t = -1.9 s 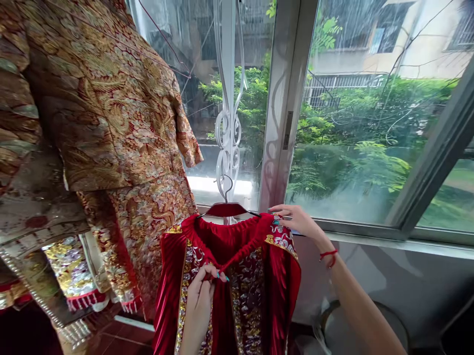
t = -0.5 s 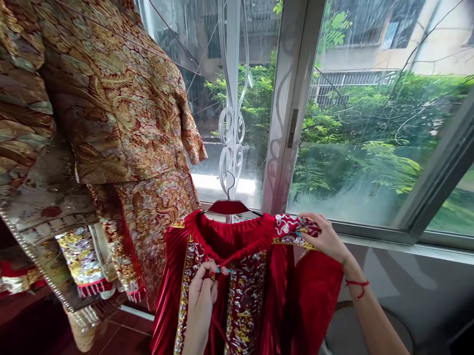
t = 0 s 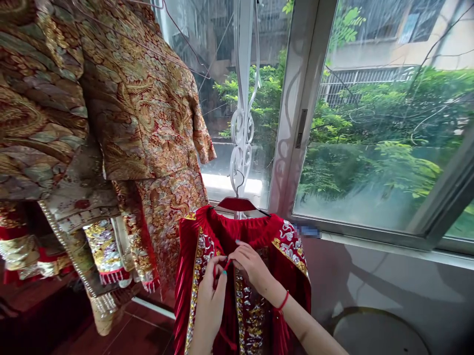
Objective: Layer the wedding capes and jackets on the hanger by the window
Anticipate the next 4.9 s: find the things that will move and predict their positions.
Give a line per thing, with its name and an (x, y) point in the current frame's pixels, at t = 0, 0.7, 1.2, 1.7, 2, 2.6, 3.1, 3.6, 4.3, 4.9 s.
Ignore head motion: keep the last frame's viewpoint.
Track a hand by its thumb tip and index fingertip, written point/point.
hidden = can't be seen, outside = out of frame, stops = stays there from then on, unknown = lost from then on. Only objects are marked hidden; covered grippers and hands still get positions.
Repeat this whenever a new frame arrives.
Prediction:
red pleated velvet cape with embroidered panels: (241, 281) (229, 281) (232, 289) (235, 287) (232, 281) (229, 283) (232, 276) (231, 279) stops
left hand: (226, 269)/(225, 261) (211, 266)/(210, 283) (232, 252)/(243, 242) (230, 248)/(233, 245) (153, 305)/(147, 297) (180, 276)/(170, 268) (232, 245)/(231, 252) (217, 255)/(213, 267) (230, 241)/(236, 229) (214, 245)/(222, 246)
right hand: (231, 260)/(223, 261) (224, 266)/(224, 268) (244, 252)/(234, 264) (255, 248)/(245, 250) (269, 248)/(265, 249) (253, 255)/(248, 247) (244, 243)/(242, 248) (257, 248)/(250, 249) (228, 240)/(225, 246) (253, 235)/(247, 245)

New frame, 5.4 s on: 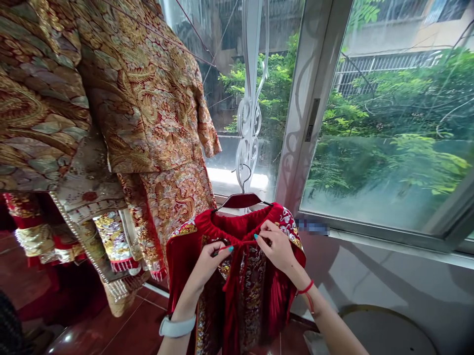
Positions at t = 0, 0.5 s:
left hand: (232, 247)/(223, 258) (213, 243)/(217, 248)

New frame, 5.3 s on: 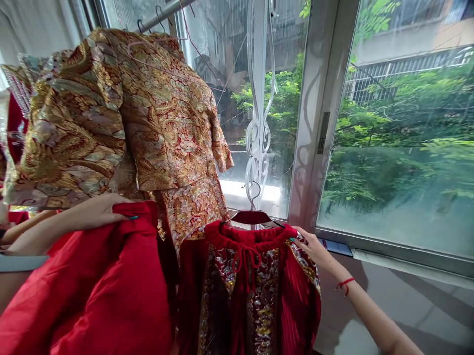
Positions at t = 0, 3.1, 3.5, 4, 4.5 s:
red pleated velvet cape with embroidered panels: (248, 291) (257, 294) (254, 293) (268, 290) (262, 290)
red jacket with gold and silver embroidery: (104, 291) (173, 295) (178, 296) (179, 283) (200, 292)
left hand: (135, 210)/(134, 210) (206, 221)/(222, 212) (201, 233)/(203, 221) (236, 263)/(227, 234) (221, 240)/(212, 224)
right hand: (292, 238)/(285, 227) (294, 260)/(287, 247) stops

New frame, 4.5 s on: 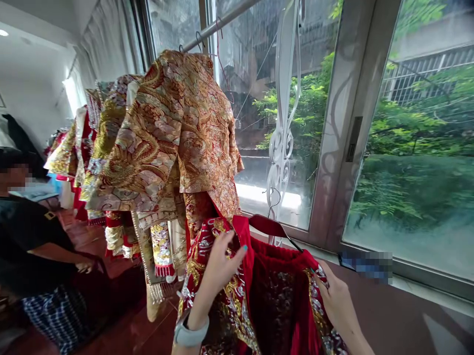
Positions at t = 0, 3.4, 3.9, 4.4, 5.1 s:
red pleated velvet cape with embroidered panels: (281, 301) (324, 298) stops
red jacket with gold and silver embroidery: (218, 291) (232, 273) (249, 276) (264, 296) (260, 291)
left hand: (240, 243)/(231, 226) (245, 233)/(251, 233) (251, 233)/(258, 227) (251, 232)/(250, 218) (250, 256)/(256, 228)

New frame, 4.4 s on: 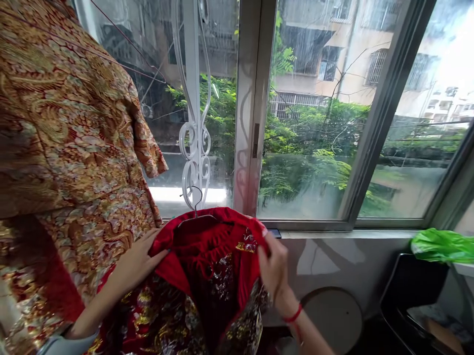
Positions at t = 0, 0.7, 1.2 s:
left hand: (169, 246)/(169, 230) (170, 274)/(175, 239) (96, 294)/(98, 293)
right hand: (256, 252)/(248, 251) (239, 250)/(239, 231) (240, 244)/(237, 237)

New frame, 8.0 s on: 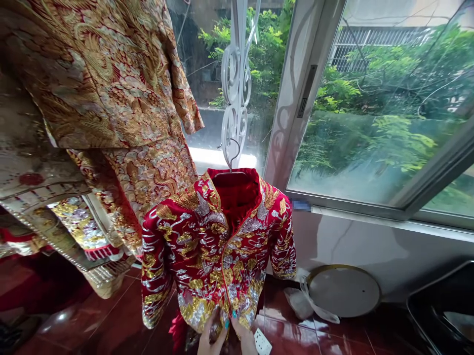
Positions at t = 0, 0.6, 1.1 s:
left hand: (227, 324)/(211, 309) (233, 323)/(230, 317) (240, 320)/(236, 311)
right hand: (233, 314)/(231, 315) (241, 318)/(240, 316) (244, 317)/(243, 313)

